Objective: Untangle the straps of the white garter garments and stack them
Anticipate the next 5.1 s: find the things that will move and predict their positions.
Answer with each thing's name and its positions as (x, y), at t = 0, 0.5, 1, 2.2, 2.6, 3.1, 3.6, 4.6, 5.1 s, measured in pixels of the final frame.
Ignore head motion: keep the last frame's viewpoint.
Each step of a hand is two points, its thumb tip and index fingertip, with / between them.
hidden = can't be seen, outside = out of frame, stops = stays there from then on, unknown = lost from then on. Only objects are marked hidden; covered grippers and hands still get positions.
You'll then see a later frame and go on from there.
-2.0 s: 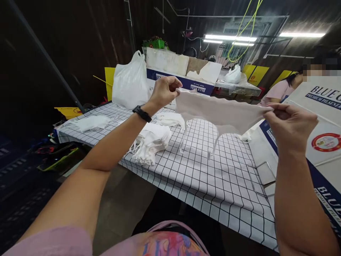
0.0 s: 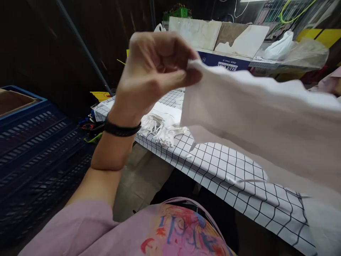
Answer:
white garter garment with straps: (272, 128) (238, 177) (221, 145) (221, 138) (221, 138) (222, 139) (225, 138) stops
left hand: (203, 74)/(201, 71) (193, 130)/(191, 127) (201, 125)/(202, 124) (246, 160)/(251, 151) (247, 160)/(250, 150) (248, 160)/(250, 150) (248, 161)/(252, 150) (242, 174)/(239, 177) (242, 169)/(239, 171)

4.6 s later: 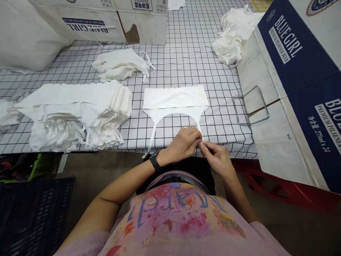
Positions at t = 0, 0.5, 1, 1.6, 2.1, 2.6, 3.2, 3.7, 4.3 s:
left hand: (201, 139)/(199, 144) (201, 133)/(198, 137) (187, 108)/(189, 106) (186, 103)/(187, 106) (187, 102)/(184, 108) stops
right hand: (199, 144)/(198, 153) (198, 137)/(197, 137) (195, 109)/(195, 114) (189, 104)/(190, 109) stops

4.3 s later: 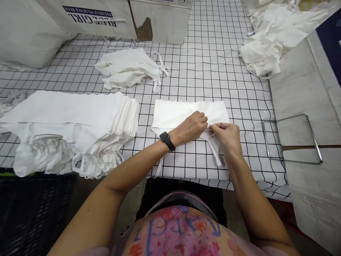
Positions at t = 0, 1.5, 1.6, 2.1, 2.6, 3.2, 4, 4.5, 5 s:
white garter garment with straps: (189, 114) (187, 115) (187, 115) (187, 114) (187, 114) (187, 115) (190, 122) stops
left hand: (204, 123)/(200, 131) (205, 123)/(202, 129) (205, 123)/(202, 129) (204, 122)/(202, 129) (207, 122)/(203, 132) (204, 122)/(203, 129) (207, 134)/(213, 131) (204, 139)/(213, 135) (219, 152)/(223, 138)
right hand: (210, 127)/(210, 131) (211, 127)/(212, 132) (212, 127)/(213, 133) (211, 126)/(212, 130) (211, 128)/(211, 131) (210, 125)/(212, 132) (219, 160)/(221, 150) unknown

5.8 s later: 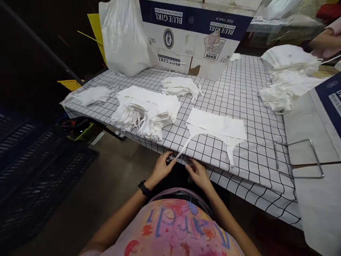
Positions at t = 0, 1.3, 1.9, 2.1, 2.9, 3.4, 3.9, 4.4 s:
left hand: (175, 160)/(175, 157) (180, 167)/(180, 169) (201, 130)/(206, 128) (204, 128)/(205, 131) (205, 127)/(203, 130) stops
right hand: (185, 165)/(185, 161) (178, 171)/(171, 169) (204, 136)/(201, 141) (208, 131)/(205, 137) (206, 126)/(204, 131) (206, 127)/(206, 132) (206, 129)/(208, 134) (208, 127)/(209, 132)

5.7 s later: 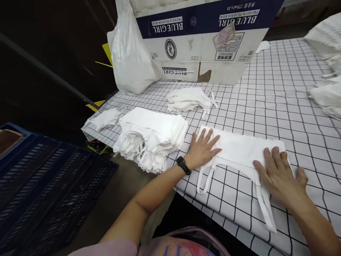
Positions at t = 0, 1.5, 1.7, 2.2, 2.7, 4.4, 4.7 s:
white garter garment with straps: (241, 151) (241, 147) (241, 148) (245, 150) (262, 153) (239, 221) (203, 255)
left hand: (223, 149)/(220, 135) (203, 126)/(207, 124) (205, 127)/(207, 124) (207, 127)/(208, 122) (208, 125)/(212, 119) (182, 193)/(188, 191) (124, 194)/(124, 190)
right hand: (259, 162)/(266, 146) (292, 142)/(291, 140) unknown

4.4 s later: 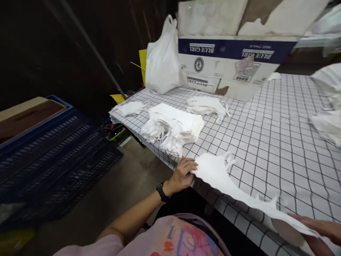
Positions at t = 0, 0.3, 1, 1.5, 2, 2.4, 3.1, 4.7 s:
white garter garment with straps: (240, 193) (220, 193) (175, 119) (176, 122) (177, 122) (178, 122) (174, 121) (174, 121)
crumpled white garter garment: (206, 105) (206, 105) (206, 105) (206, 105) (206, 105) (206, 105) (206, 105) (269, 146)
left hand: (193, 173)/(199, 172) (159, 156)/(158, 154) unknown

